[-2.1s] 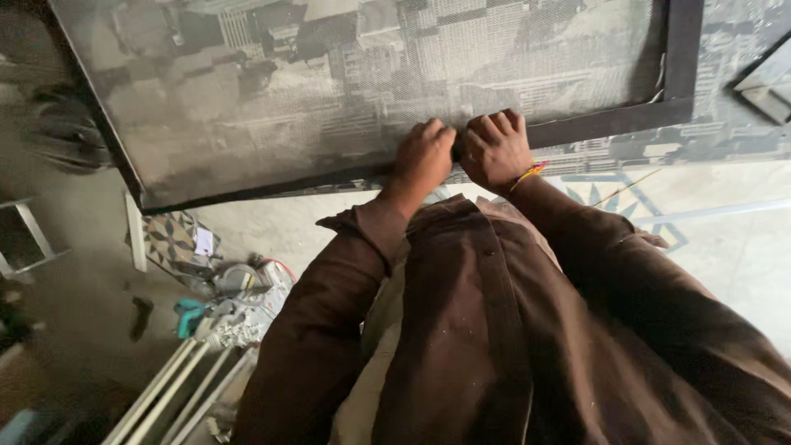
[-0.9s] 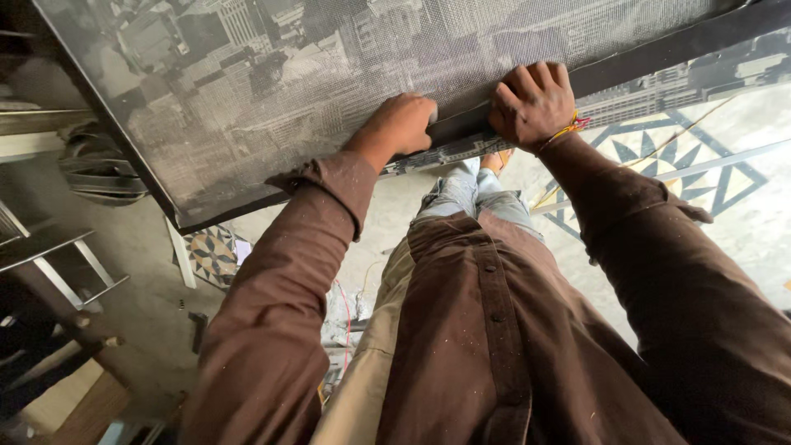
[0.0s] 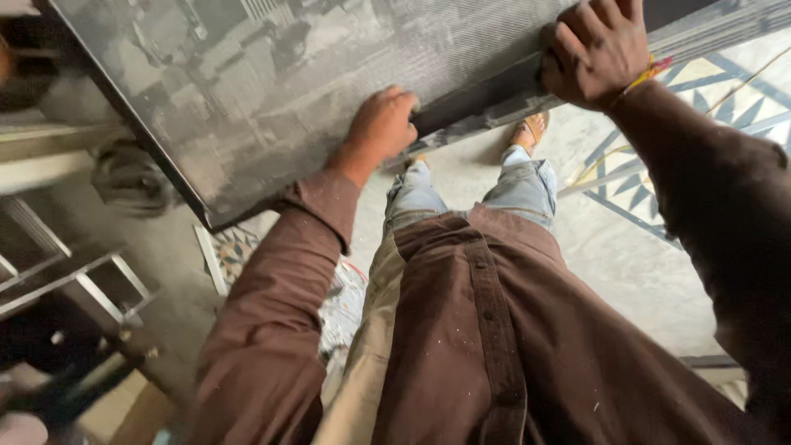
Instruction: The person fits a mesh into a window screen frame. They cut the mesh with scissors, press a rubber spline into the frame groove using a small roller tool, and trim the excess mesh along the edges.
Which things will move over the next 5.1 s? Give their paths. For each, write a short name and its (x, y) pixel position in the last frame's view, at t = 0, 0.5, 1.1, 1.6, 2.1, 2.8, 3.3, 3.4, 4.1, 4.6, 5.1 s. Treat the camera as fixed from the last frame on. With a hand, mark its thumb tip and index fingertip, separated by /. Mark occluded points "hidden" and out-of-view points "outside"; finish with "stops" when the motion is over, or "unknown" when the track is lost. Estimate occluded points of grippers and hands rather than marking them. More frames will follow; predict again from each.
black window screen frame with mesh: (358, 49) (308, 67) (304, 67) (282, 71) (262, 81) (280, 121) (258, 134) (245, 137) (239, 146) (236, 154) (238, 153)
left hand: (407, 126)/(409, 110) (410, 112)/(408, 106) (374, 134)/(376, 125) (348, 151)/(352, 141) (324, 163)/(329, 151) (291, 174)/(298, 163) (284, 186)/(282, 173) (286, 184)/(286, 171) (281, 181)/(284, 173) (262, 197)/(261, 185) (249, 197)/(253, 190)
right hand: (551, 66)/(560, 44) (415, 119)/(421, 111) (419, 120)/(423, 110) (424, 119)/(425, 108) (434, 120)/(429, 110) (444, 120)/(429, 110) (402, 154)/(394, 140) (336, 174)/(326, 161) (300, 185)/(293, 181) stops

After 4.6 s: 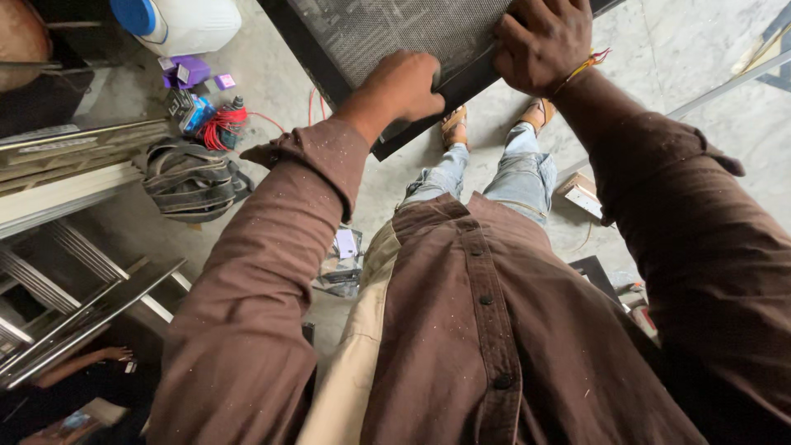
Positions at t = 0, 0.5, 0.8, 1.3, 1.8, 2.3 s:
black window screen frame with mesh: (408, 25) (404, 29) (407, 17) outside outside outside
left hand: (430, 101)/(425, 85) (402, 112)/(404, 101) (398, 115)/(407, 100) (416, 109)/(430, 94) (434, 114)/(426, 63) outside
right hand: (516, 41)/(516, 32) (516, 41)/(514, 35) (516, 42)/(516, 34) (527, 50)/(538, 28) (621, 40)/outside outside

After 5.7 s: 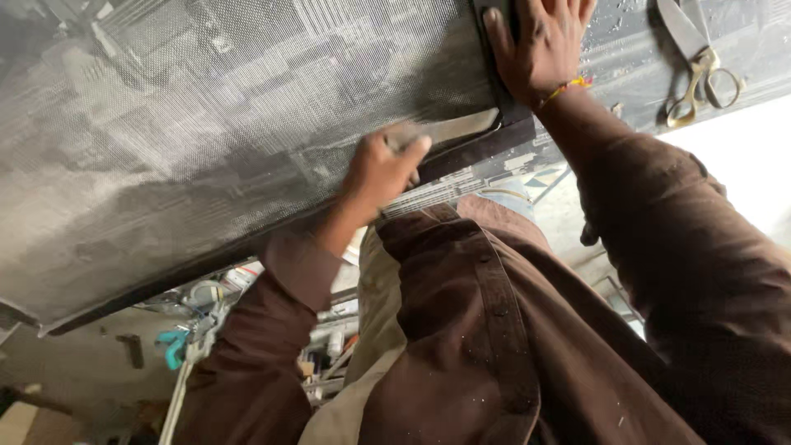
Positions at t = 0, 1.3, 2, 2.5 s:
black window screen frame with mesh: hidden (213, 8) (191, 92) (191, 92)
flat steel blade with dark handle: (435, 132) (446, 87) (442, 82) (460, 35)
left hand: (426, 140)/(425, 133) (444, 80)/(427, 70) (423, 108)/(422, 90) (520, 134)/(466, 113)

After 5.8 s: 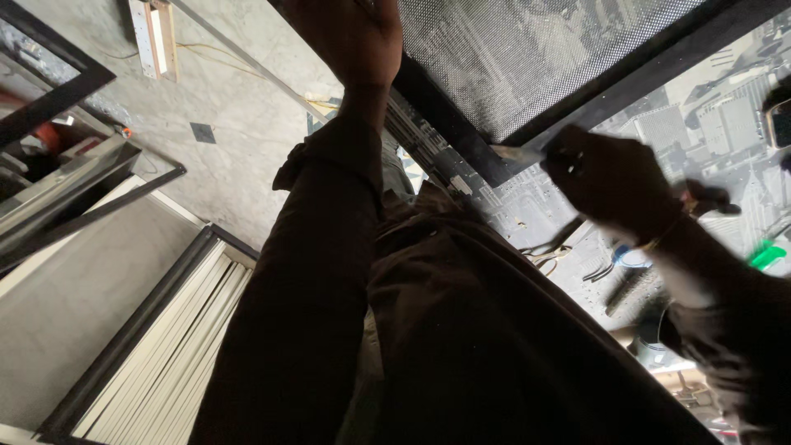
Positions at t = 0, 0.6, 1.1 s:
black window screen frame with mesh: (531, 49) outside outside
flat steel blade with dark handle: (539, 156) outside outside
right hand: (543, 162)/(549, 153) outside outside

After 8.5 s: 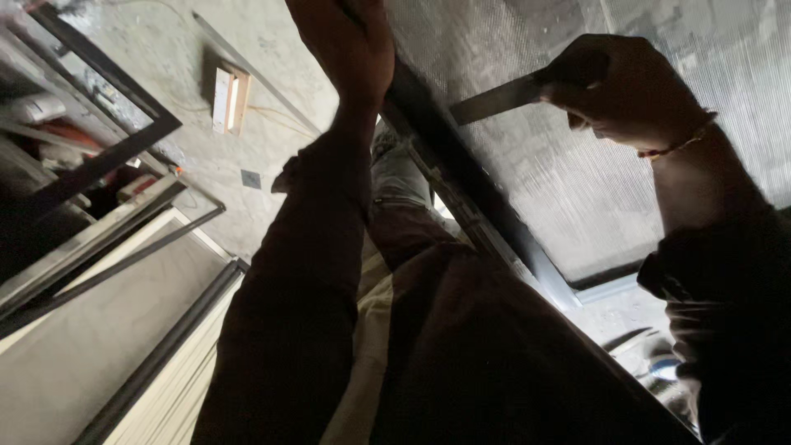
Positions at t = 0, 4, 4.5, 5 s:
flat steel blade with dark handle: (522, 91) (458, 73) (484, 98) (516, 153)
right hand: (547, 90)/(555, 93) (475, 86)/(483, 84) (493, 110)/(502, 113) (532, 156)/(532, 153)

